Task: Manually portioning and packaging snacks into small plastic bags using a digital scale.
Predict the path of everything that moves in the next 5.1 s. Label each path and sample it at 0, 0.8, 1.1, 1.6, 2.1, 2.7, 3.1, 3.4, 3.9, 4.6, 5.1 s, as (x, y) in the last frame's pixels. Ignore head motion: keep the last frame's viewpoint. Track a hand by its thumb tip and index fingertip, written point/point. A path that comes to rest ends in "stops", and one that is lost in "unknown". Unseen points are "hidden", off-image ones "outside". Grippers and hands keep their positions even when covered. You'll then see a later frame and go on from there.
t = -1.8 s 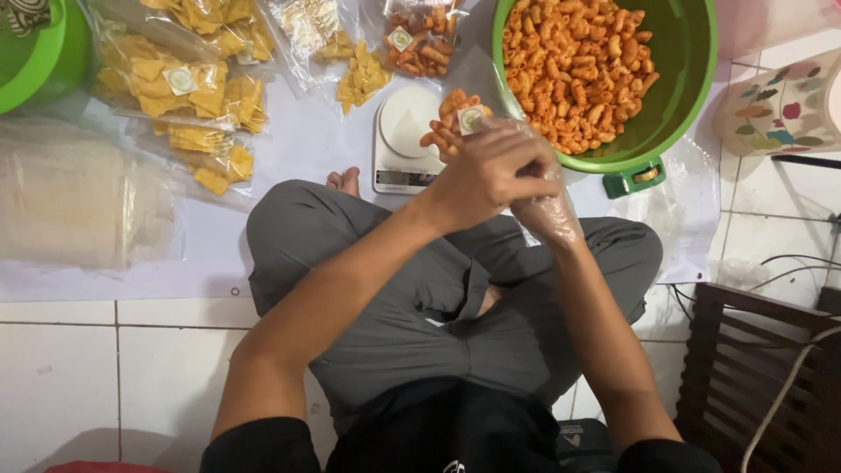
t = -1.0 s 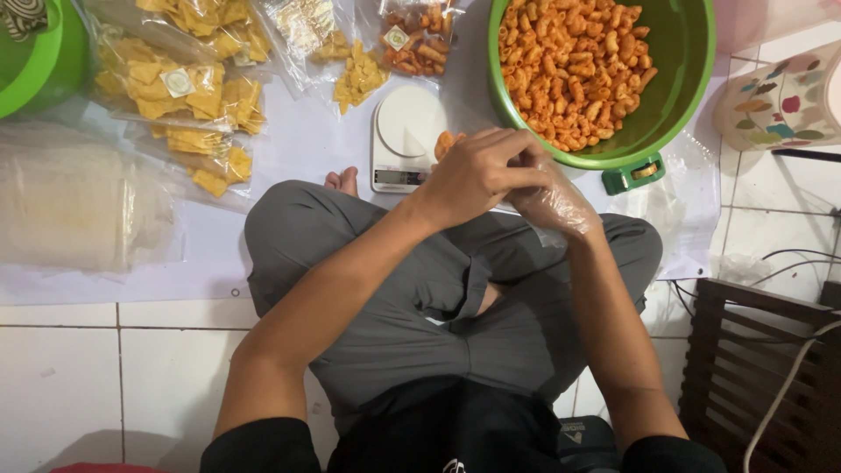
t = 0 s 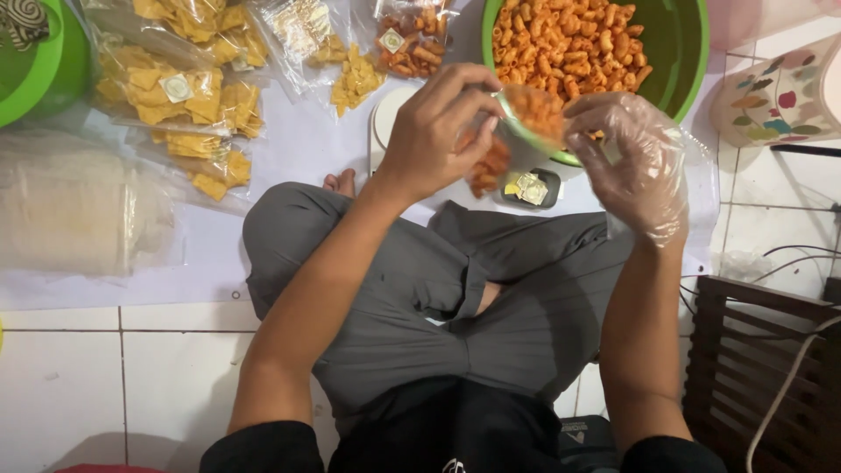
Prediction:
small clear bag of orange snacks: (506, 142) (497, 122) (492, 127) (500, 113) (501, 87) (483, 133) (488, 152) (468, 169) (506, 159) (513, 146) (536, 137)
left hand: (490, 117)/(492, 115) (487, 130)/(502, 127) (479, 99)/(460, 97) (497, 118)/(475, 68) (466, 82)/(478, 72) (505, 118)/(456, 29) (493, 102)/(470, 101) (478, 93)/(461, 94) (474, 122)/(478, 84) (465, 127)/(457, 59) (512, 173)/(517, 148)
right hand: (561, 130)/(574, 130) (514, 146)/(534, 125) (542, 135)/(559, 115) (541, 112)/(560, 121) (639, 78)/(700, 44) (497, 158)/(502, 131) (489, 175)/(500, 147) (476, 203)/(482, 178) (522, 198)/(525, 179) (535, 184)/(543, 162) (608, 115)/(613, 121)

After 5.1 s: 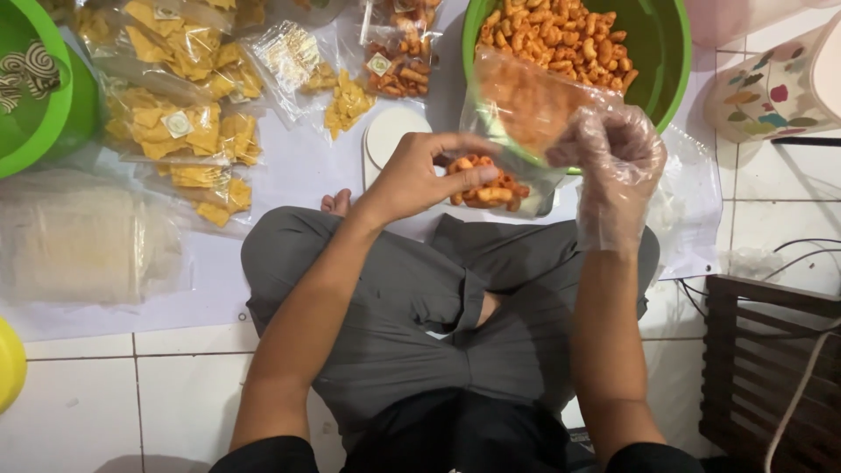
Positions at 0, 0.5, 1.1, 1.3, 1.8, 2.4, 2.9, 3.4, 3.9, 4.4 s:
small clear bag of orange snacks: (515, 145) (502, 140) (500, 154) (490, 162) (479, 158) (497, 170) (495, 159) (489, 153) (497, 167) (504, 172)
left hand: (494, 181)/(497, 157) (470, 131)/(485, 117) (473, 134)/(473, 126) (470, 132)/(472, 128) (461, 126)/(464, 118) (448, 137)/(464, 135) (466, 145)/(460, 137) (462, 136)/(460, 130) (464, 149)/(473, 123) (466, 141)/(476, 130)
right hand: (584, 118)/(590, 123) (571, 127)/(587, 125) (563, 135)/(572, 128) (563, 136)/(573, 139) (528, 160)/(556, 103) (578, 144)/(584, 137) (556, 153)/(569, 142) (540, 151)/(553, 138) (559, 139)/(570, 124) (559, 138)/(569, 126)

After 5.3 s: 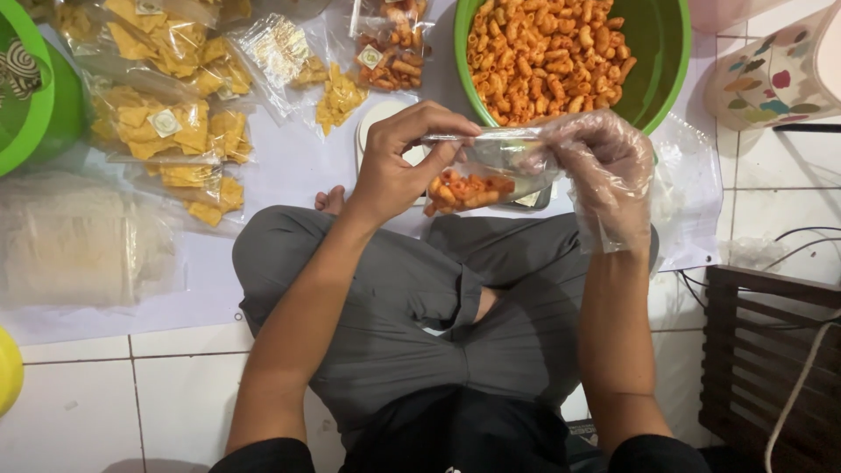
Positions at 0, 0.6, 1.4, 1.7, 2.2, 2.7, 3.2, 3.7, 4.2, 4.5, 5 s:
small clear bag of orange snacks: (486, 173) (483, 170) (473, 164) (467, 163) (483, 164) (492, 150) (485, 164) (471, 170) (483, 174) (471, 172) (478, 163)
left hand: (460, 136)/(474, 129) (451, 151)/(469, 156) (456, 136)/(452, 117) (456, 131)/(453, 117) (449, 133)/(459, 121) (466, 159)/(466, 95) (476, 156)/(469, 132) (467, 142)/(465, 131) (461, 149)/(465, 132) (457, 132)/(469, 120) (444, 118)/(464, 100)
right hand: (555, 135)/(555, 133) (550, 150)/(547, 144) (534, 156)/(528, 110) (520, 147)/(519, 131) (530, 140)/(531, 130) (545, 143)/(547, 131) (522, 135)/(523, 143) (515, 145)/(511, 119) (528, 137)/(531, 127) (516, 156)/(524, 136) (538, 136)/(540, 120)

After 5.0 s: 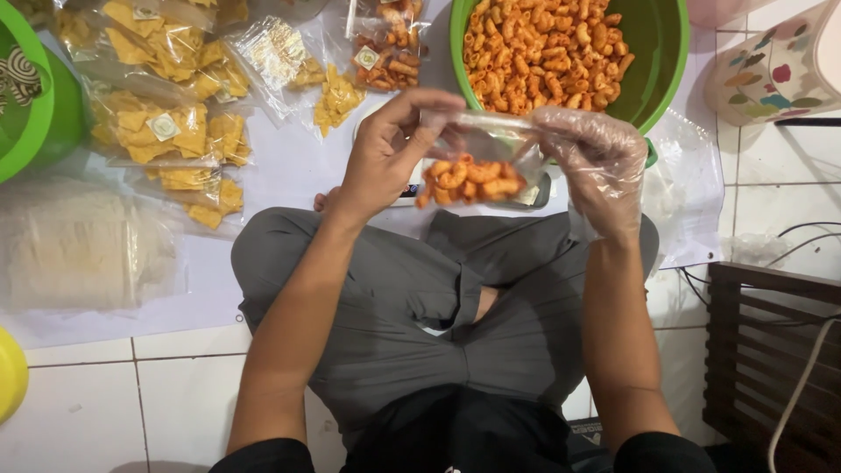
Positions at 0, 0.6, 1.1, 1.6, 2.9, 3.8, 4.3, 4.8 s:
small clear bag of orange snacks: (477, 162) (480, 187) (479, 185) (477, 185) (491, 191) (473, 190) (488, 184) (492, 176)
left hand: (443, 117)/(463, 98) (454, 144)/(470, 130) (458, 150)/(456, 133) (471, 145)/(468, 121) (443, 160)/(476, 164) (476, 171)/(480, 149) (466, 166)/(464, 160) (450, 145)/(468, 137)
right hand: (538, 134)/(539, 119) (530, 148)/(529, 137) (527, 139)/(515, 144) (511, 159)/(511, 141) (525, 160)/(518, 150) (491, 179)/(494, 151) (514, 162)/(519, 146) (527, 157)/(533, 143)

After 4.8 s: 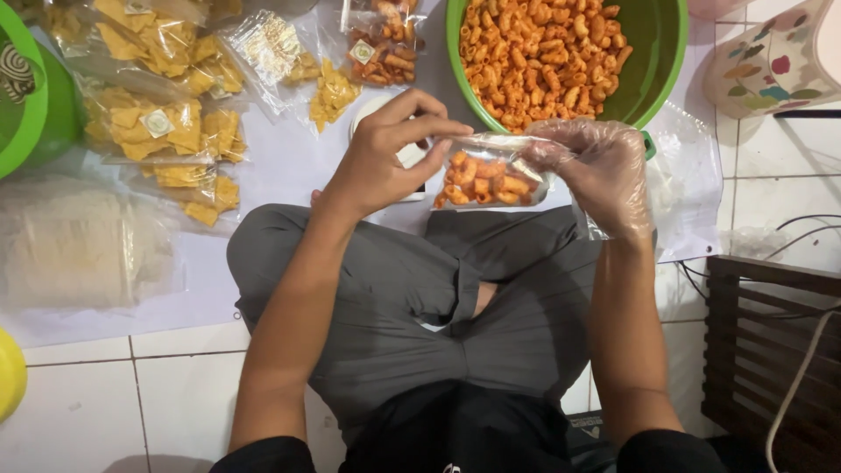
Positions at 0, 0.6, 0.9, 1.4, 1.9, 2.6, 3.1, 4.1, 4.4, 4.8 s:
small clear bag of orange snacks: (491, 172) (515, 180) (532, 192) (674, 145) (661, 63) (634, 63) (636, 59) (630, 65) (627, 67) (594, 111)
left hand: (448, 142)/(466, 133) (506, 155)/(504, 153) (535, 164)/(530, 159) (563, 199)/(567, 197) (608, 162)/(603, 164) (625, 155)/(599, 153) (616, 165)/(612, 167) (600, 179)/(593, 181) (603, 186)/(600, 189) (603, 197)/(602, 185)
right hand: (527, 153)/(533, 138) (530, 173)/(534, 147) (561, 182)/(561, 168) (719, 135)/(730, 127) (706, 53)/(704, 49) (669, 54)/(667, 52) (667, 54)/(667, 50) (665, 55)/(660, 54) (666, 59)/(664, 52) (630, 115)/(636, 101)

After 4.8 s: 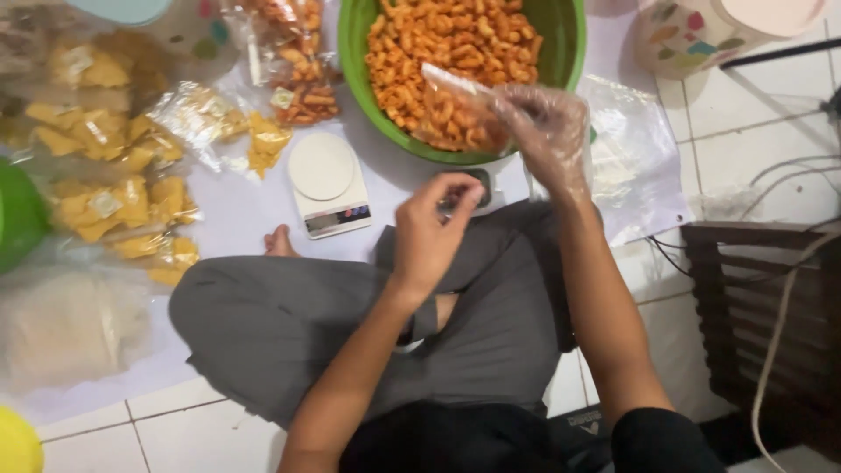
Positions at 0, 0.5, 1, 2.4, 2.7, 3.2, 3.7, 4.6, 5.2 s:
small clear bag of orange snacks: (463, 112) (410, 180) (395, 192) (391, 229) (394, 230) (392, 225) (374, 192) (300, 109) (314, 93)
left hand: (478, 196)/(474, 184) (398, 178)/(399, 175) (387, 181)/(386, 181) (402, 237)/(387, 174) (404, 248)/(393, 181) (400, 210)/(392, 199) (394, 212)/(384, 209) (267, 101)/(268, 95) (296, 78)/(299, 74)
right hand: (498, 108)/(500, 94) (426, 168)/(431, 161) (390, 193)/(395, 185) (399, 208)/(407, 204) (404, 207)/(411, 203) (390, 211)/(397, 199) (377, 210)/(380, 202) (428, 185)/(419, 165) (433, 176)/(423, 159)

